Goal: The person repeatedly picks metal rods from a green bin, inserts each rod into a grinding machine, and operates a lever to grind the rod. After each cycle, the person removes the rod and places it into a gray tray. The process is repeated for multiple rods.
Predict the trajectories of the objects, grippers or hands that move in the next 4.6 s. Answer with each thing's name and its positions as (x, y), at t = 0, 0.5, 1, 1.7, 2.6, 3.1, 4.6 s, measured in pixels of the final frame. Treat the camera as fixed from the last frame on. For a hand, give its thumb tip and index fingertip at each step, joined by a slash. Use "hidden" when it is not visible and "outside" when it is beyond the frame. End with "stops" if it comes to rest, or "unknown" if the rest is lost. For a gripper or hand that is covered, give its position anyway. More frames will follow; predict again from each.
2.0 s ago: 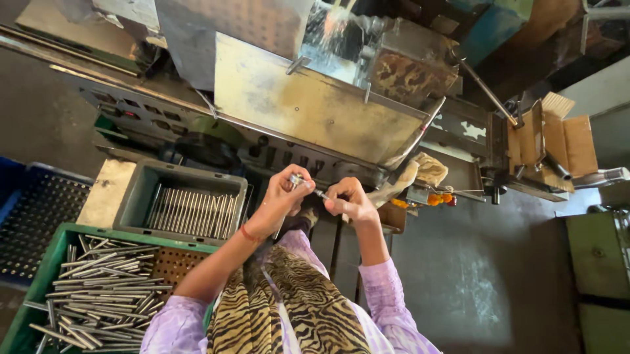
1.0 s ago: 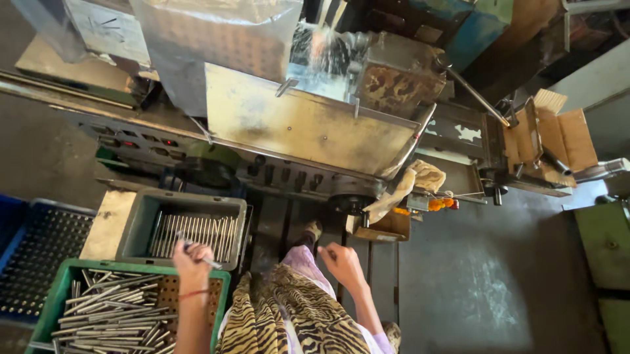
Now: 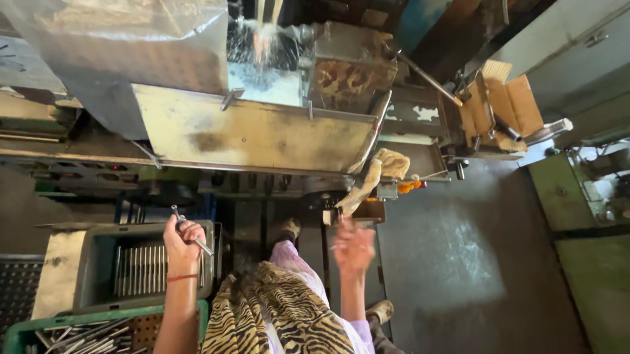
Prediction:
steel rod: (194, 237) (247, 162) (278, 58) (273, 56) (278, 55) (275, 37) (263, 29)
steel rod: hidden (268, 27) (268, 27) (267, 28) (265, 35) (279, 31) (255, 31)
small metal ring clamp: (180, 221) (253, 125) hidden hidden hidden (259, 13) (247, 17)
small metal ring clamp: hidden (243, 24) (243, 24) (243, 24) (249, 23) (264, 19) (235, 27)
left hand: (171, 206)/(179, 218) (254, 117)/(251, 119) (277, 9)/(268, 12) (270, 10)/(266, 9) (276, 5)/(268, 3) (286, 6)/(270, 1) outside
right hand: (365, 229)/(353, 228) (419, 154)/(409, 158) (448, 61)/(455, 74) (448, 68)/(449, 87) (449, 69)/(449, 88) (451, 68)/(450, 87) (445, 77)/(444, 92)

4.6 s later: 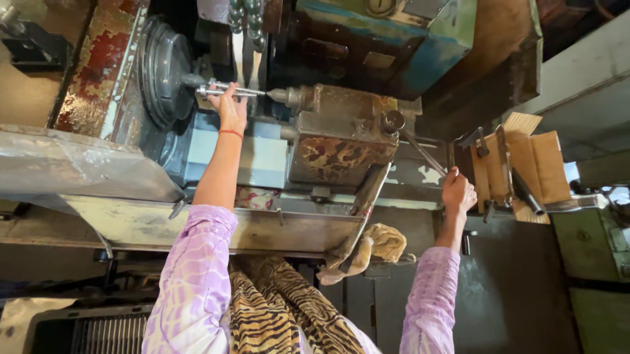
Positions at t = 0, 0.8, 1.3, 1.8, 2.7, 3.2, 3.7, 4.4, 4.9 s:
steel rod: (227, 94) (228, 94) (222, 88) (162, 263) outside outside (141, 350) outside outside
small metal ring clamp: (214, 86) (212, 85) (207, 89) (203, 93) stops
small metal ring clamp: (203, 90) (202, 92) (191, 69) (157, 270) outside outside outside outside (223, 353)
long metal lever: (426, 155) (428, 160) (435, 168) stops
left hand: (233, 71)/(206, 67) (232, 71)/(206, 68) (213, 66)/(209, 78) (176, 264)/(170, 275) outside outside outside outside outside/(98, 338)
right hand: (453, 163)/(452, 176) (452, 178)/(458, 186) (408, 257)/(408, 265) (377, 276)/(377, 284) (140, 351)/outside outside outside/(139, 352) outside outside/(245, 352)

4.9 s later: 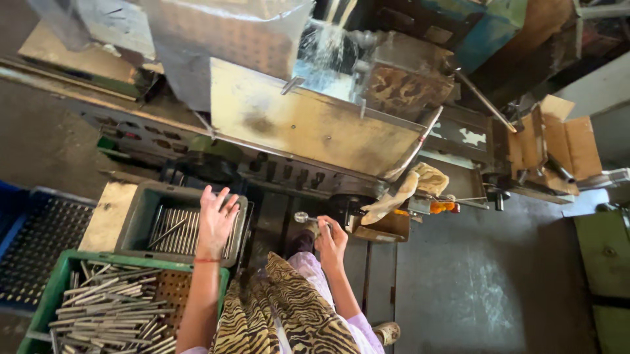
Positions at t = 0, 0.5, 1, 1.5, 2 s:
small metal ring clamp: (301, 217) (354, 233) (371, 224) (367, 214) (460, 216)
thin metal hex key: (318, 221) (369, 244) (384, 233) (382, 224) (471, 228)
left hand: (208, 194)/(211, 185) (230, 162)/(259, 163) (259, 165)/(273, 174) (268, 159)/(280, 155) (257, 155)/(263, 153)
right hand: (321, 223)/(319, 220) (373, 246)/(370, 242) (391, 237)/(388, 234) (387, 226)/(382, 224) (479, 237)/(474, 242)

